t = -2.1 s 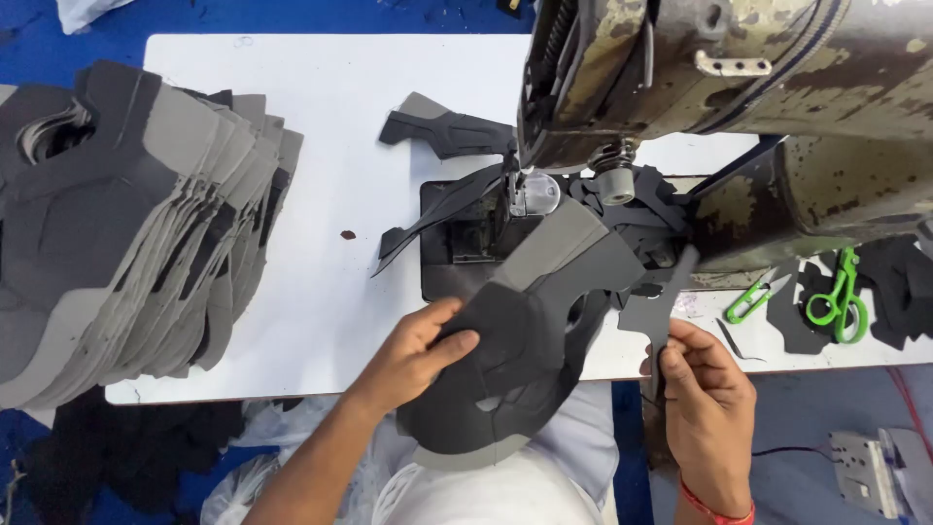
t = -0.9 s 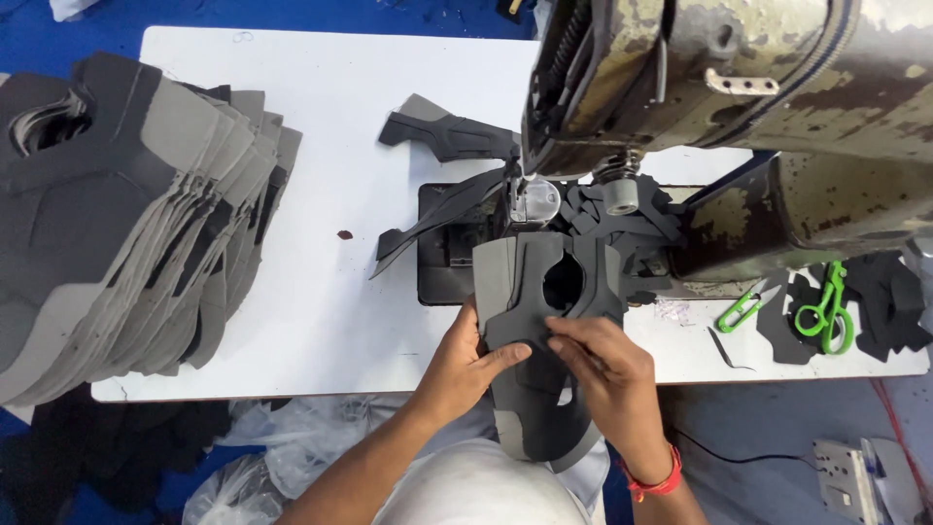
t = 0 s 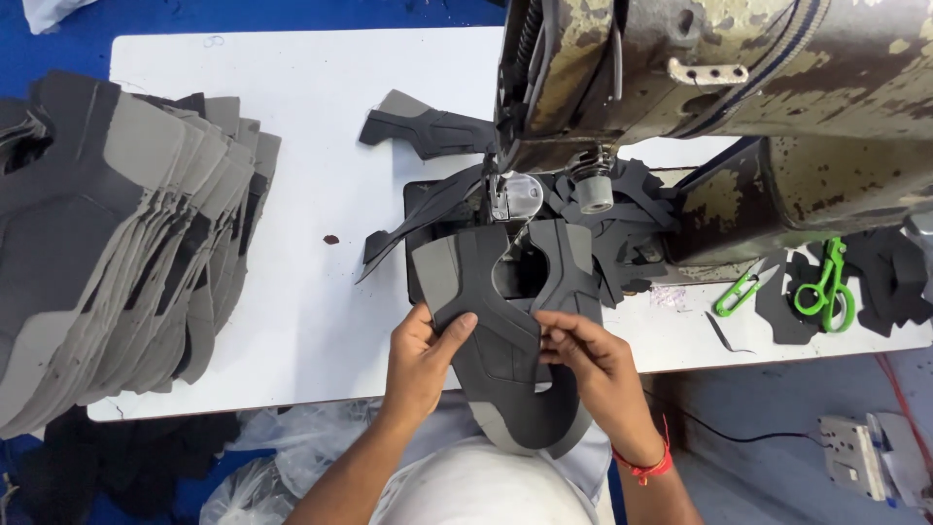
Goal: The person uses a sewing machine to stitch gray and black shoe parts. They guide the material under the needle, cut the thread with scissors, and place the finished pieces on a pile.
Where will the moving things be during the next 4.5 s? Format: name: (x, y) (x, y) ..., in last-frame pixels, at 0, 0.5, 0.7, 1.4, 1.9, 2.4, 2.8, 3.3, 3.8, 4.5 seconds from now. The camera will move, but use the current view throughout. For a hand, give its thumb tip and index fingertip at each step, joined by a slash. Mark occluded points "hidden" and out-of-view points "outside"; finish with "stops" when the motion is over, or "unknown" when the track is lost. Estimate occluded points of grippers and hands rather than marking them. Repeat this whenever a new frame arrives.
gray and black shoe upper: (510, 335) (508, 336) (510, 338) (510, 334) (508, 340) (527, 339) (531, 346) (517, 347) (524, 349) (563, 335)
black overlay piece: (493, 299) (487, 300) (490, 300) (489, 297) (480, 303) (472, 300) (471, 299) (479, 303) (500, 312) (545, 346)
left hand: (468, 319)/(469, 304) (467, 315)/(465, 306) (469, 316)/(468, 304) (444, 302)/(451, 325) (485, 330)/(481, 313) (483, 328)/(478, 318) (482, 327)/(477, 315) (489, 333)/(484, 321) (508, 359)/(503, 344) (522, 358)/(515, 312)
right hand: (556, 335)/(537, 318) (543, 339)/(533, 317) (533, 338)/(534, 317) (536, 338)/(539, 318) (564, 333)/(561, 316) (609, 348)/(619, 320) (617, 354)/(626, 324) (605, 341)/(632, 311) (537, 368)/(532, 336) (559, 383)/(572, 360)

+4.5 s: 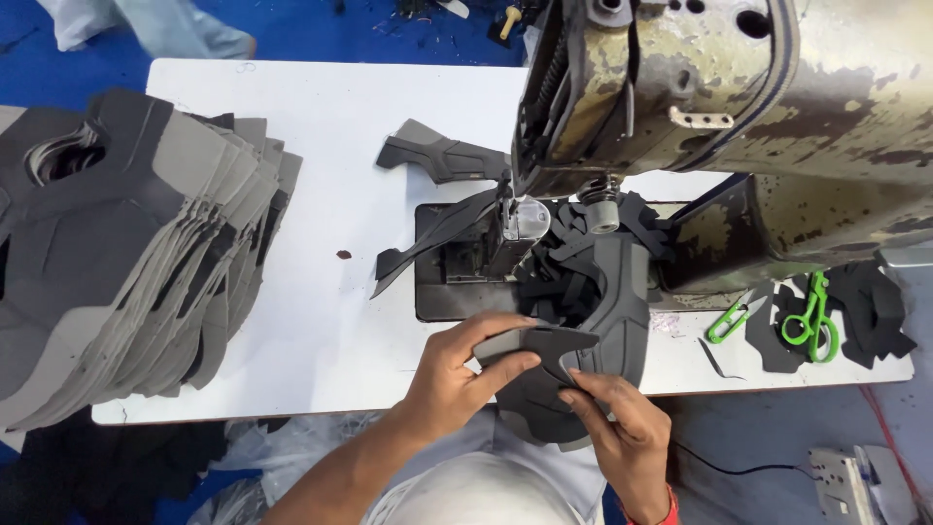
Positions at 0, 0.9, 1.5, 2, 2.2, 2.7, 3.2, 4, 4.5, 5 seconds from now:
gray and black shoe upper: (571, 347) (551, 361) (532, 333) (523, 312) (523, 311) (528, 314) (525, 316) (510, 290) (481, 288) (472, 293)
black overlay piece: (554, 357) (540, 351) (527, 301) (523, 277) (526, 274) (530, 265) (525, 263) (530, 238) (526, 239) (517, 250)
left hand: (534, 366)/(528, 322) (518, 336)/(502, 327) (510, 267)/(503, 257) (510, 233)/(501, 230) (511, 230)/(503, 229) (515, 225)/(497, 202) (502, 266)/(484, 268) (510, 207)/(516, 192) (501, 210)/(491, 168) (511, 239)/(492, 206)
right hand: (565, 394)/(578, 373) (553, 402)/(563, 376) (546, 362)/(550, 332) (543, 345)/(549, 313) (545, 343)/(550, 311) (550, 325)/(555, 296) (551, 313)/(554, 285) (548, 268)/(557, 256) (530, 262)/(545, 258) (541, 256)/(538, 257)

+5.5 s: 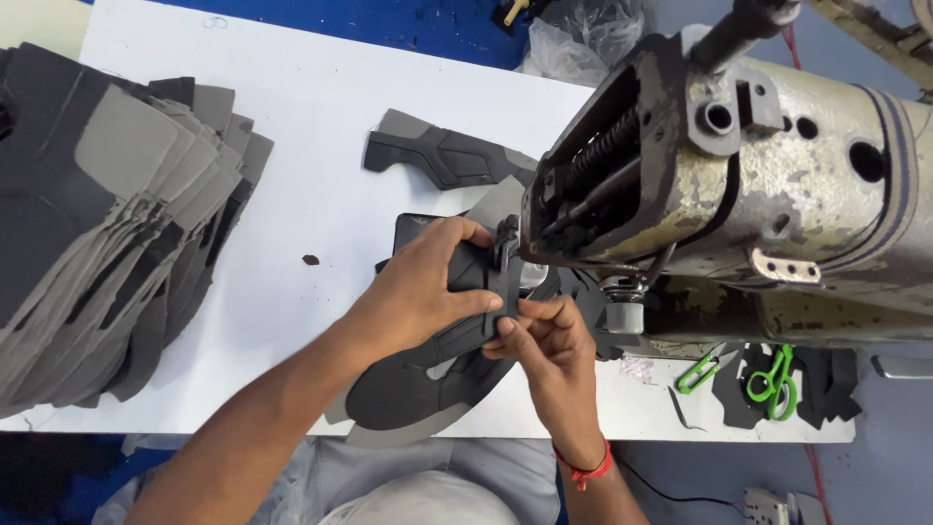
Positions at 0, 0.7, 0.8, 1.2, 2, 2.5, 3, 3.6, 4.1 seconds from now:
gray and black shoe upper: (440, 343) (445, 322) (448, 321) (450, 323) (536, 332) (540, 327) (531, 316) (524, 332) (524, 332)
black overlay piece: (503, 292) (517, 267) (519, 265) (507, 247) (497, 254) (494, 251) (494, 242) hidden hidden
gray and black shoe upper: (445, 160) (445, 160) (445, 160) (445, 160) (445, 160) (445, 160) (445, 160) (445, 160) (390, 204)
green thread snips: (700, 370) (700, 370) (700, 370) (700, 370) (700, 370) (700, 370) (700, 370) (700, 370) (712, 388)
left hand: (497, 304)/(481, 241) (502, 284)/(499, 207) (501, 281)/(502, 207) (502, 276)/(516, 210) (498, 274)/(460, 227) (498, 267)/(456, 223) (499, 265)/(466, 215) (389, 241)/(381, 212) (394, 260)/(399, 180)
right hand: (511, 323)/(520, 309) (529, 286)/(532, 287) (531, 288)/(536, 290) (493, 406)/(469, 466) (576, 359)/(596, 324) (567, 373)/(590, 332) (560, 383)/(563, 354) (779, 418)/(779, 413) (696, 381)/(717, 389)

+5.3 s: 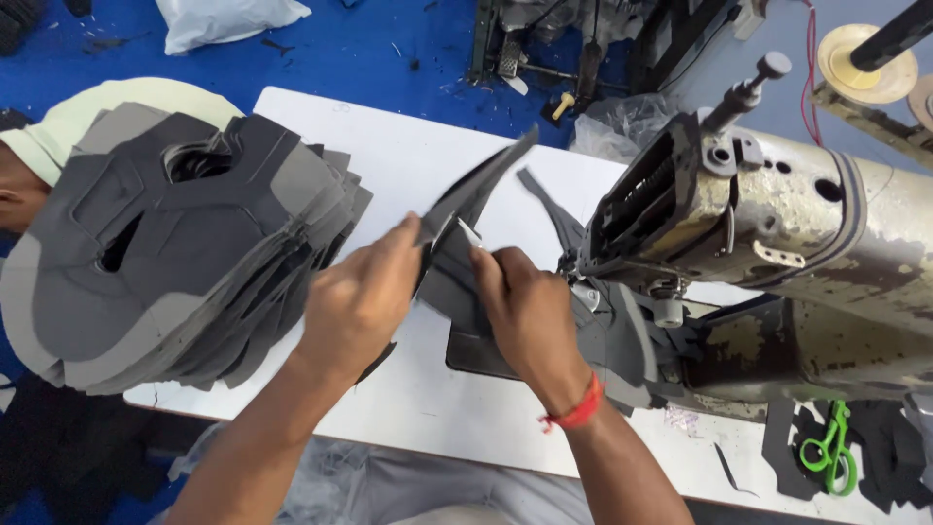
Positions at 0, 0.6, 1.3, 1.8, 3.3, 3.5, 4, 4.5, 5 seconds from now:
gray and black shoe upper: (590, 324) (590, 324) (558, 332) (554, 324) (550, 289) (548, 293) (549, 295) (556, 301) (557, 296)
gray and black shoe upper: (452, 241) (443, 198) (444, 221) stops
green thread snips: (478, 245) (512, 463) (650, 373) (642, 349) (638, 316) (640, 314) (635, 315) (639, 314) (640, 330)
left hand: (412, 246)/(411, 218) (497, 210)/(499, 197) (568, 345)/(551, 297) (569, 340)/(554, 278) (568, 311)/(549, 262) (560, 307)/(553, 286) (559, 312)/(544, 275) (565, 293)/(561, 278) (550, 257)/(575, 189)
right hand: (471, 256)/(490, 272) (491, 467)/(497, 480) (615, 360)/(639, 320) (600, 343)/(606, 312) (605, 312)/(612, 330) (603, 313)/(613, 332) (598, 314)/(604, 301) (600, 308)/(599, 313) (610, 316)/(608, 299)

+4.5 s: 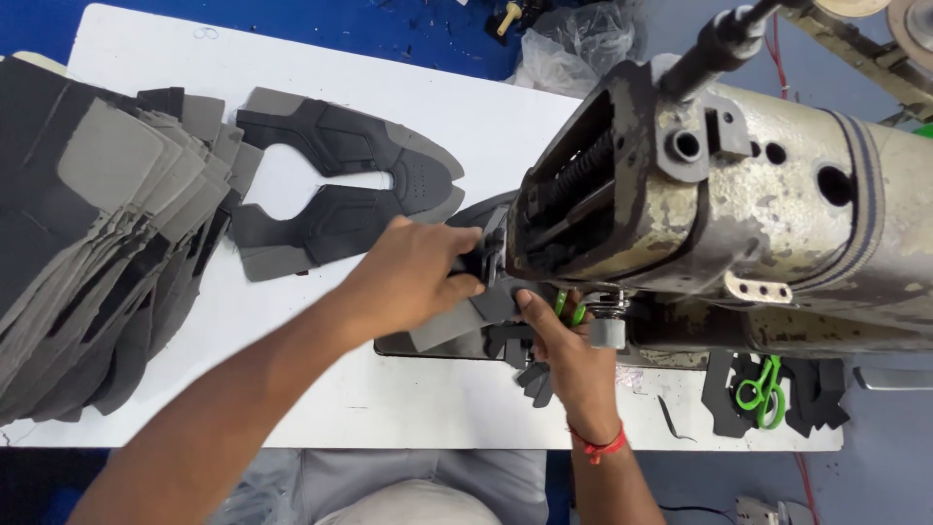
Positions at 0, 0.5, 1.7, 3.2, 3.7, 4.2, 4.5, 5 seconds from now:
gray and black shoe upper: (474, 292) (477, 283) (477, 286) (437, 266) stops
green thread snips: (570, 303) (569, 324) (554, 331) hidden (679, 376) (584, 390) (576, 406) (589, 417)
black overlay piece: hidden hidden hidden hidden (658, 338) (525, 359) (504, 383) (463, 382)
left hand: (480, 288)/(476, 268) (456, 248)/(475, 164) (471, 292)/(474, 244) unknown
right hand: (525, 297)/(526, 301) (536, 309)/(535, 284) (519, 315)/(531, 284) (626, 283)/(633, 269) (630, 356)/(634, 364) (546, 377)/(535, 379) (534, 395)/(525, 405) (551, 401)/(523, 388)

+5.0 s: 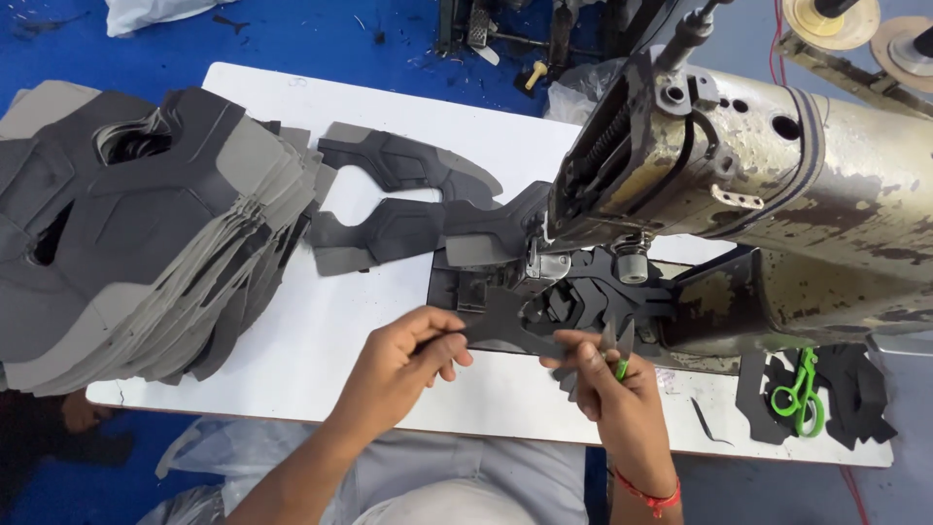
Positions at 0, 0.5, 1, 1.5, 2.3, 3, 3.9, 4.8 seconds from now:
green thread snips: (617, 357) (554, 377) (570, 405) (528, 434) (675, 420) (525, 399) (552, 389) (540, 383)
black overlay piece: (510, 328) (522, 377) (550, 377) (517, 419) (663, 369) (488, 341) (478, 348) (480, 347)
gray and black shoe upper: (95, 216) (95, 216) (119, 219) (130, 242) (509, 371) (510, 373) (496, 376) (497, 374)
left hand: (459, 344)/(466, 335) (313, 321)/(312, 313) (78, 224)/outside (107, 247)/(65, 207) (483, 368)/(483, 344) (471, 387)/(470, 352) (455, 358)/(458, 348) (460, 354)/(461, 349)
right hand: (584, 345)/(559, 340) (524, 364)/(514, 379) (540, 401)/(540, 406) (498, 436)/(494, 431) (640, 400)/(641, 393) (496, 390)/(495, 368) (526, 387)/(516, 370) (506, 379)/(507, 364)

